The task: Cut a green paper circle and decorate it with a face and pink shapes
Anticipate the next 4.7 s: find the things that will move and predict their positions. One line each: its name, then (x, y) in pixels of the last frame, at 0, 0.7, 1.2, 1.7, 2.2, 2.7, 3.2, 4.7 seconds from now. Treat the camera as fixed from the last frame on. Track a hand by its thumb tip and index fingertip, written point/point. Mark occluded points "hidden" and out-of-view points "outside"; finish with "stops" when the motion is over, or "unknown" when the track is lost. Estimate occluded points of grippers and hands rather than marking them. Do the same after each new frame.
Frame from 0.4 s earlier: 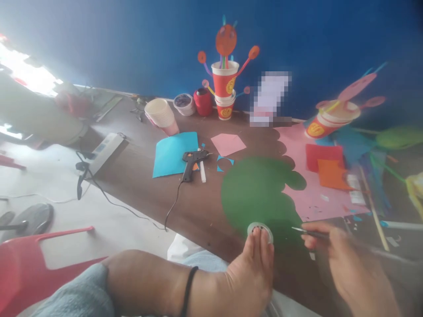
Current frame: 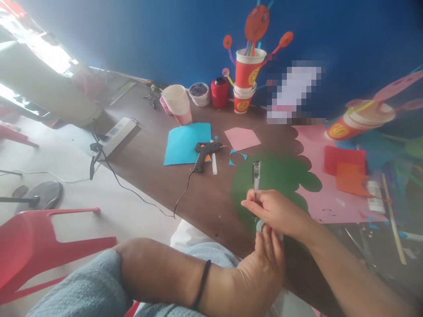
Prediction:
small white tape roll: (267, 229) (268, 230) (269, 231) (270, 231) (271, 230) (272, 229) (275, 232) (274, 243)
black and clear pen: (256, 187) (237, 200) (241, 190) (260, 185) (291, 190) (330, 221) (344, 259) outside
left hand: (280, 268)/(282, 243) (280, 270)/(284, 243) (281, 269)/(284, 239) (279, 265)/(284, 240) (276, 264)/(284, 241) (273, 261)/(283, 238) (268, 253)/(274, 243) (271, 237)/(265, 239)
right hand: (245, 200)/(258, 212) (237, 214)/(251, 223) (240, 206)/(255, 215) (250, 198)/(261, 207) (271, 197)/(280, 211) (293, 212)/(290, 221) (303, 235)/(294, 236) (275, 295)/(275, 289)

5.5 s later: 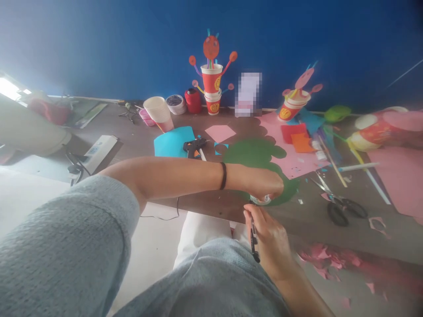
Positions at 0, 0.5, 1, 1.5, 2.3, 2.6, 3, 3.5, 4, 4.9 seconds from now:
small white tape roll: (260, 198) (261, 198) (262, 197) (270, 187) (270, 187) (270, 187) (270, 187) (270, 187) (269, 188) (268, 191)
black and clear pen: (253, 233) (260, 238) (321, 262) (345, 206) (405, 105) outside outside outside (372, 121) (365, 120)
left hand: (263, 194)/(267, 202) (262, 194)/(268, 201) (261, 196)/(269, 199) (315, 200)/(300, 214) (342, 138)/(332, 158) (299, 139)/(287, 158) (293, 140)/(290, 144) (294, 146)/(287, 156) (276, 171)/(275, 174) (268, 221)/(276, 182)
right hand: (248, 216)/(244, 210) (256, 223)/(249, 216) (286, 230)/(281, 222) (303, 205)/(297, 184) (319, 141)/(307, 136) (388, 91)/(356, 101) (398, 89)/(354, 112) (334, 121)/(308, 138) (321, 140)/(295, 160) (317, 174)/(323, 171)

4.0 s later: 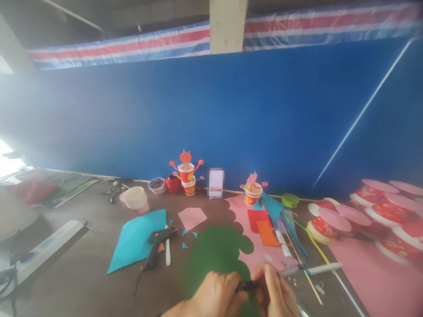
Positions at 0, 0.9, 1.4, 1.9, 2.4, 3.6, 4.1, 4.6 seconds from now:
green paper sheet: (217, 260) (217, 260) (217, 260) (217, 260) (217, 260) (218, 285) (223, 207) (220, 207)
small white tape roll: outside outside (217, 269) (218, 228) (215, 227) hidden hidden hidden
black-handled scissors: outside outside outside outside outside outside (292, 310) (248, 277)
left hand: (236, 294)/(235, 300) outside/(241, 308) (222, 281)/(226, 247) (217, 234)/(221, 218) (184, 289)/(183, 269) (190, 311)/outside (216, 237)/(219, 240) (218, 236)/(219, 230)
right hand: (263, 264)/(251, 280) (289, 290)/(298, 282) outside outside outside outside outside/(292, 313) (244, 280)/(236, 280)

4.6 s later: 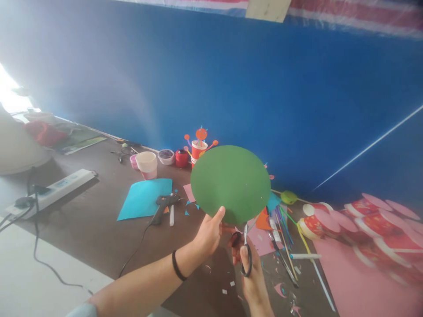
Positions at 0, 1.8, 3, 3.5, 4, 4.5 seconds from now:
black-handled scissors: (245, 245) (255, 240) (255, 242) (256, 245) stops
left hand: (225, 208)/(224, 204) (233, 216)/(232, 218) (232, 218)/(230, 214) stops
right hand: (242, 246)/(233, 245) (247, 243)/(237, 246) (245, 243)/(240, 251) (246, 245)/(243, 256) (247, 246)/(246, 260) (247, 248)/(248, 262)

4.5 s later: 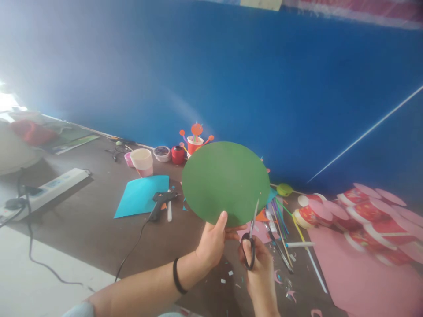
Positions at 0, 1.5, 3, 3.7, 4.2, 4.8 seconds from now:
black-handled scissors: (251, 235) (251, 240) (249, 242) (249, 243) (250, 246) (251, 247)
left hand: (228, 211)/(226, 208) (225, 210)/(224, 207) (217, 210)/(217, 208) stops
right hand: (243, 239)/(245, 252) (244, 244)/(248, 261) (243, 246)/(250, 259) (243, 248)/(251, 263) (242, 250)/(253, 263) (246, 251)/(256, 266)

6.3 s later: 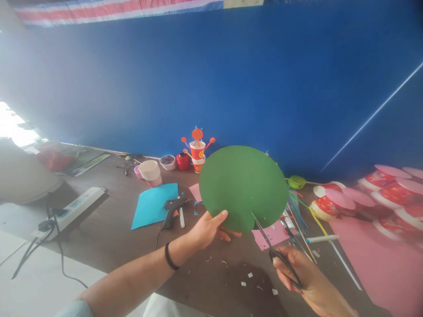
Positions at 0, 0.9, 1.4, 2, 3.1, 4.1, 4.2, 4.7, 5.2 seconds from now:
green paper sheet: (243, 188) (253, 193) (253, 193) (252, 192) (255, 197) (258, 198) (259, 198) (261, 199) (266, 204)
left hand: (228, 211)/(231, 208) (233, 215)/(238, 213) (231, 215)/(237, 213) (231, 214)/(237, 211) (230, 216)/(237, 214) (230, 214)/(236, 220) stops
right hand: (271, 255)/(275, 267) (270, 251)/(272, 261) (269, 253)/(274, 264) (268, 251)/(274, 264) (269, 258)/(274, 263) (267, 260)/(269, 263) (267, 260)/(266, 262) (267, 261)/(263, 261) (268, 262)/(279, 271)

